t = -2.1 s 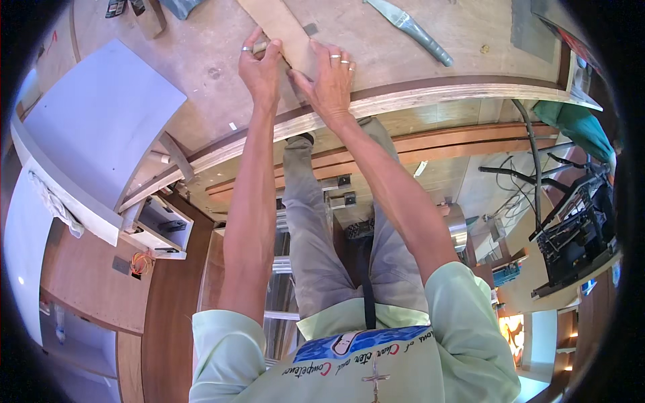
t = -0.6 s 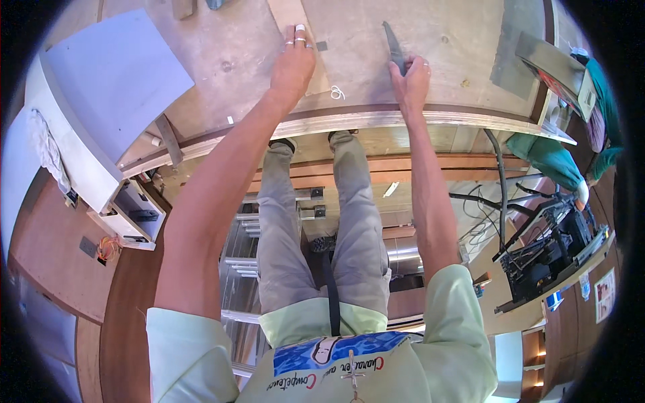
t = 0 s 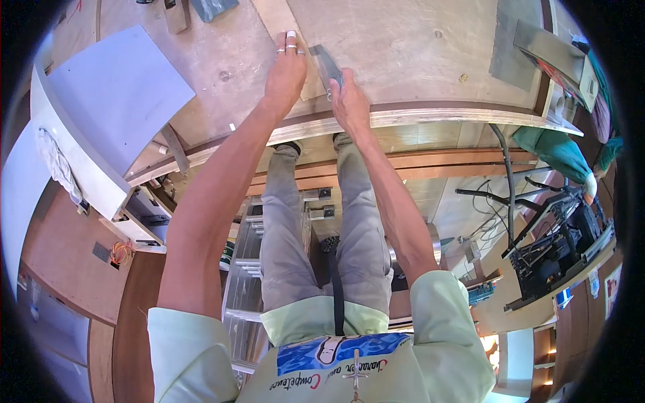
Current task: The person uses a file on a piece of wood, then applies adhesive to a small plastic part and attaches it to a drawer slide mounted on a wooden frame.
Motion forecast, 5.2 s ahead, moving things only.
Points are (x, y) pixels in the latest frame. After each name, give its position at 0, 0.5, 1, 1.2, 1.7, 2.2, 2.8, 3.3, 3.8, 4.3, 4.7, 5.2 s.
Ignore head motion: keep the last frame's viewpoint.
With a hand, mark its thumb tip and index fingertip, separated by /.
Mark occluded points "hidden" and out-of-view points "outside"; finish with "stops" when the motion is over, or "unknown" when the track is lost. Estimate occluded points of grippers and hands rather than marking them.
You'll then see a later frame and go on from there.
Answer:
long plywood strip: (280, 24) (284, 28) (294, 40) (295, 42) (293, 39) (292, 39) (292, 41) (291, 40) (291, 38) (286, 27) stops
knife with taped handle: (332, 73) (338, 54) (341, 60) (342, 60) (341, 58) (342, 58) (341, 57) (342, 57) (341, 57) (333, 70) (326, 67) (323, 67)
left hand: (294, 68)/(296, 43) (299, 69)/(295, 41) (303, 71)/(293, 38) (305, 71)/(295, 37) (304, 72)/(293, 40) (307, 73)/(294, 39) (306, 73)/(295, 39) (306, 74)/(295, 39) (304, 73)/(294, 39) stops
right hand: (334, 80)/(341, 74) (327, 57)/(330, 60) (328, 55)/(331, 55) (328, 54)/(332, 54) (328, 53)/(331, 53) (330, 53)/(332, 54) (329, 51)/(332, 52) (330, 51)/(333, 53) (330, 53)/(332, 52) (333, 77)/(339, 71) (327, 76)/(333, 75) (326, 76)/(332, 75)

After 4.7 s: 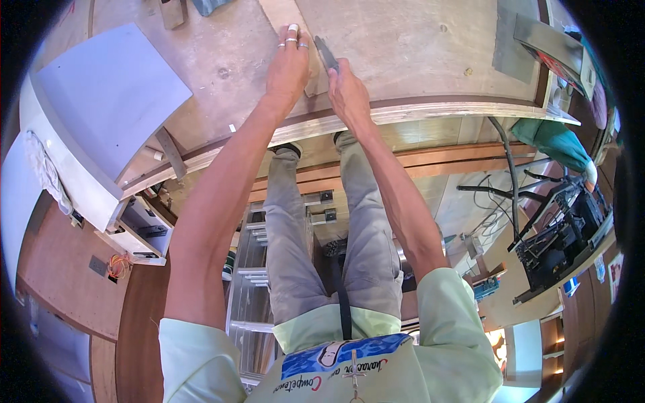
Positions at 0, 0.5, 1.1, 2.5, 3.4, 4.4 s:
right hand: (333, 71)/(338, 71) (331, 72)/(336, 71) (329, 80)/(335, 78) (329, 71)/(332, 69) (328, 74)/(334, 73) (332, 85)/(338, 83)

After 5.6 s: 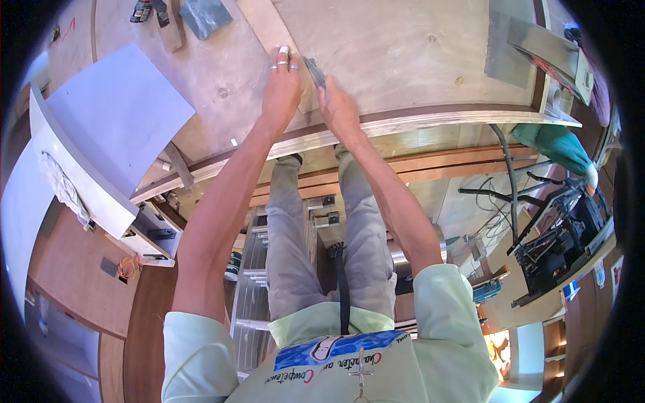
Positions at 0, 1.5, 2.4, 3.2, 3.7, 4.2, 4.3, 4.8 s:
long plywood strip: (271, 32) (281, 37) (288, 47) (338, 50) (322, 54) (285, 55) stops
knife with taped handle: (319, 80) (387, 77) stops
small laminate piece: (311, 63) (311, 63) hidden (329, 51) (324, 76) (262, 117) (248, 131) (197, 199)
left hand: (293, 83)/(293, 53) (298, 76)/(296, 54) (286, 73)/(286, 53) (319, 67)/(314, 55) (319, 78)/(314, 71) (253, 126)/(257, 115) (239, 140)/(243, 127) (189, 210)/(193, 197)
right hand: (321, 89)/(328, 85) (318, 69)/(322, 66) (305, 91)/(325, 68) (358, 77)/(350, 66) (354, 94)/(341, 86) (308, 104)/(314, 73) (288, 115)/(290, 87) (197, 199)/(195, 189)

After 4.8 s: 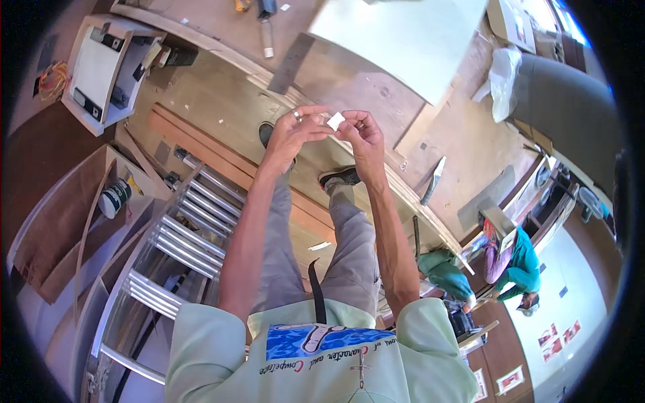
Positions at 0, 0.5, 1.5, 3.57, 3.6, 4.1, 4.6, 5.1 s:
small laminate piece: (336, 121) (238, 94) (166, 85) (184, 95) (185, 94) (195, 68) (162, 57) (176, 46)
dark sandpaper piece: hidden outside outside outside outside outside (203, 21) (168, 41)
left hand: (322, 118)/(328, 114) (221, 97)/(233, 100) (150, 100)/(157, 95) (174, 94)/(177, 95) (175, 94)/(178, 94) (183, 70)/(190, 69) (157, 63)/(161, 59) (173, 53)/(175, 49)
right hand: (344, 123)/(343, 115) (246, 92)/(244, 85) (163, 79)/(165, 86) (253, 65)/(261, 62) (261, 55)/(270, 51) (289, 4)/(293, 2) (217, 12)/(216, 8) (179, 47)/(179, 44)

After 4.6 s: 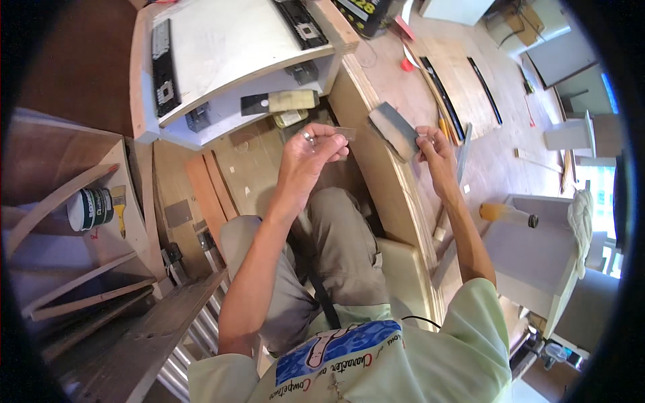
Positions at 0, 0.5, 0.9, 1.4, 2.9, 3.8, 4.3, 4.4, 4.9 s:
small laminate piece: (345, 133) (386, 146) (420, 127) (395, 116) (385, 115) (388, 113) (387, 114) (389, 119) (399, 98)
dark sandpaper piece: (395, 130) (385, 127) (394, 131) (384, 123) (380, 119) (381, 117) (381, 117) (382, 120) (390, 130)
left hand: (340, 137)/(338, 134) (380, 153)/(375, 145) (380, 124)/(362, 127) (370, 122)/(365, 121) (376, 119)/(369, 119) stops
right hand: (421, 138)/(417, 130) (395, 155)/(392, 148) (424, 119)/(420, 116) (395, 117)/(393, 121) (388, 116)/(394, 114) (388, 117)/(394, 115) (388, 118)/(394, 115) (388, 119)/(395, 116) (405, 97)/(397, 101)

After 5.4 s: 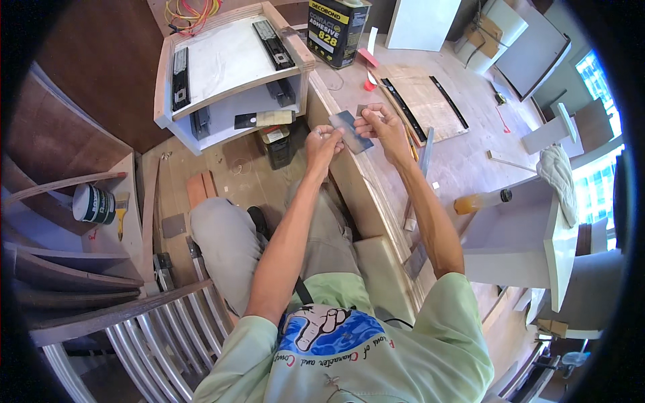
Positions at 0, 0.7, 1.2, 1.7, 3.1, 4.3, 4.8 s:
small laminate piece: (363, 111) (311, 95) (324, 97) (331, 101) (316, 95) hidden hidden
dark sandpaper piece: (351, 132) (365, 128) stops
left hand: (344, 128)/(336, 131) (306, 90)/(305, 93) (308, 96)/(308, 94) (322, 104)/(321, 87) (309, 99)/(310, 105) (298, 99)/(299, 104) (301, 99)/(302, 106)
right hand: (366, 110)/(364, 112) (325, 99)/(319, 98) (329, 101)/(326, 94) (340, 105)/(342, 100) (325, 97)/(323, 92) (313, 74)/(312, 69) (313, 74)/(312, 69)

